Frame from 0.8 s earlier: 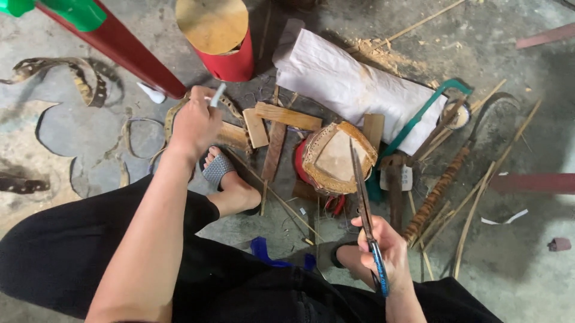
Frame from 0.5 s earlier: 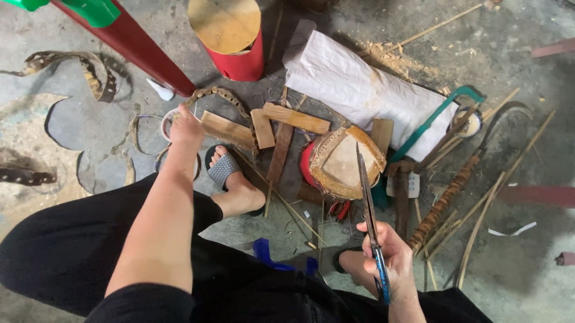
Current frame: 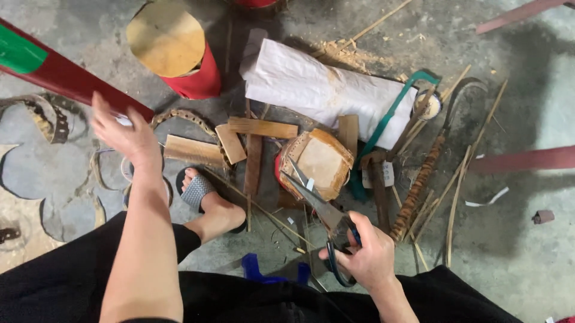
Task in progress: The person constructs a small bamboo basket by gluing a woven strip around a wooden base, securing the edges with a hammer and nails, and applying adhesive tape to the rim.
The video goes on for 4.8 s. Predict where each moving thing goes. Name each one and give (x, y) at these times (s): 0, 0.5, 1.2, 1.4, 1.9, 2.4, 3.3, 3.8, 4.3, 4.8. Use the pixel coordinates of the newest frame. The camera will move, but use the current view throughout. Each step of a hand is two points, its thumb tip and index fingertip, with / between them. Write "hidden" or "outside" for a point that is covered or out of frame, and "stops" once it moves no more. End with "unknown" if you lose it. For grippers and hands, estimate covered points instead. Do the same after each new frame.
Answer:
large black-handled scissors: (327, 215) (332, 222) (329, 218) (329, 217) (381, 181) (359, 178) hidden hidden hidden hidden
small piece of white tape: (310, 184) (304, 190) (303, 193) (307, 194) (307, 141) (307, 137) hidden hidden hidden hidden
left hand: (133, 118)/(100, 97) (293, 183)/(311, 166) (303, 189)/(304, 189) (307, 189)/(306, 190) (304, 141)/(305, 140) (302, 137)/(306, 135) (304, 134)/(306, 135) (307, 132)/(309, 134) (309, 132)/(310, 135) (307, 131)/(310, 127)
right hand: (319, 254)/(346, 216) (322, 249)/(360, 217) (327, 242)/(356, 216) (327, 240)/(356, 215) (371, 194)/(386, 192) (355, 160)/(363, 155) (325, 140)/(326, 125) (329, 147)/(319, 137) (322, 147)/(314, 141) (323, 148)/(313, 142)

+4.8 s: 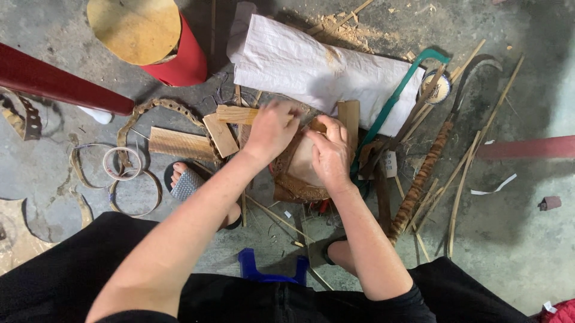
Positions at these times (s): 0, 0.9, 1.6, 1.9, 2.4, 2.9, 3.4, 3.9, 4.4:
left hand: (300, 123)/(302, 118) (298, 133)/(300, 126) (300, 132)/(302, 123) (299, 137)/(299, 125) (303, 143)/(299, 123) stops
right hand: (317, 141)/(306, 134) (320, 139)/(307, 129) (316, 132)/(307, 128) (308, 128)/(307, 125) stops

